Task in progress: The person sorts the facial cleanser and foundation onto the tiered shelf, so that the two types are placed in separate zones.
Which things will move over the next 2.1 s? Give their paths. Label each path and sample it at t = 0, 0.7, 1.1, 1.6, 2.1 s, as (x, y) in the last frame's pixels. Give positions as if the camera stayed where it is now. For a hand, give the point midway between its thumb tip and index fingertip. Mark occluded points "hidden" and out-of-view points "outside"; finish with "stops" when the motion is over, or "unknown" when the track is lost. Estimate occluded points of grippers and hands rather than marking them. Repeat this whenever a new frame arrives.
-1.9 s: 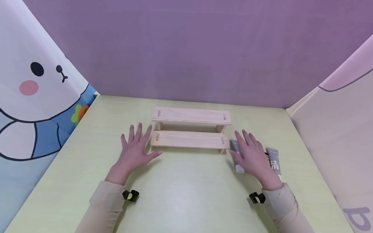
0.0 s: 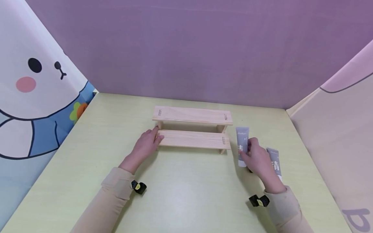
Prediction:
gray facial cleanser tube: (242, 146) (239, 132) (229, 121) (214, 113) (199, 105)
right hand: (243, 147) (238, 133) (228, 123) (212, 115) (197, 107)

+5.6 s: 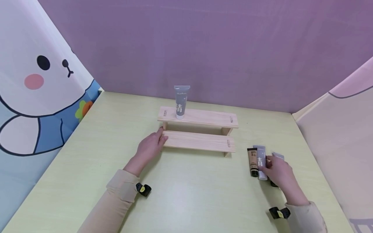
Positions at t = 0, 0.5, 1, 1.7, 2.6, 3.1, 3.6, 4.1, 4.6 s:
gray facial cleanser tube: (261, 162) (261, 162) (260, 162) (262, 159) (257, 138) (248, 128) (231, 116) (218, 105) (201, 105)
right hand: (261, 166) (260, 170) (259, 170) (262, 166) (255, 143) (245, 133) (227, 122) (211, 108) (198, 108)

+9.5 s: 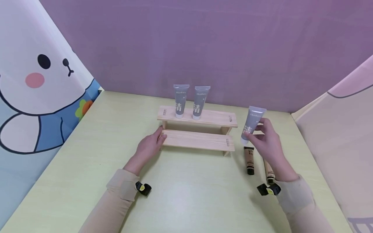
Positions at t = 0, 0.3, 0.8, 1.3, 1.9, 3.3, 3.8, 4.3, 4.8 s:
gray facial cleanser tube: (252, 124) (248, 118) (239, 113) (224, 106) (218, 104) stops
beige foundation tube with black cap: (249, 161) (249, 161) (249, 161) hidden hidden (248, 160) (248, 158) (249, 151) (247, 149)
right hand: (248, 126) (244, 120) (236, 114) (221, 107) (218, 107) (247, 160) (247, 157) (248, 149) (247, 146)

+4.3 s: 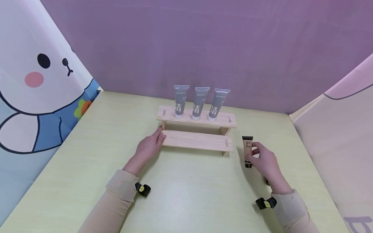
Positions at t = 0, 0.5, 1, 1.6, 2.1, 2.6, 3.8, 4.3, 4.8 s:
beige foundation tube with black cap: (248, 151) (246, 149) (244, 147) (231, 139) (215, 135) (196, 132) (188, 131) stops
right hand: (247, 150) (246, 147) (244, 145) (230, 139) (213, 136) (195, 134) (204, 139) (238, 151) (264, 162)

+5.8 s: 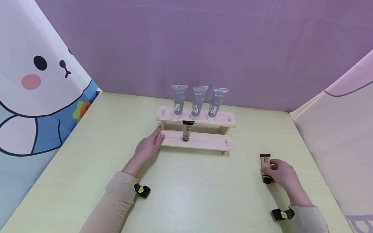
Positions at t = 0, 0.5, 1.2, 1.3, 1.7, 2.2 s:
beige foundation tube with black cap: (266, 168) (264, 163) (254, 150) (253, 147) (241, 141) (229, 135)
right hand: (267, 165) (264, 160) (254, 148) (252, 146) (241, 140) (229, 135)

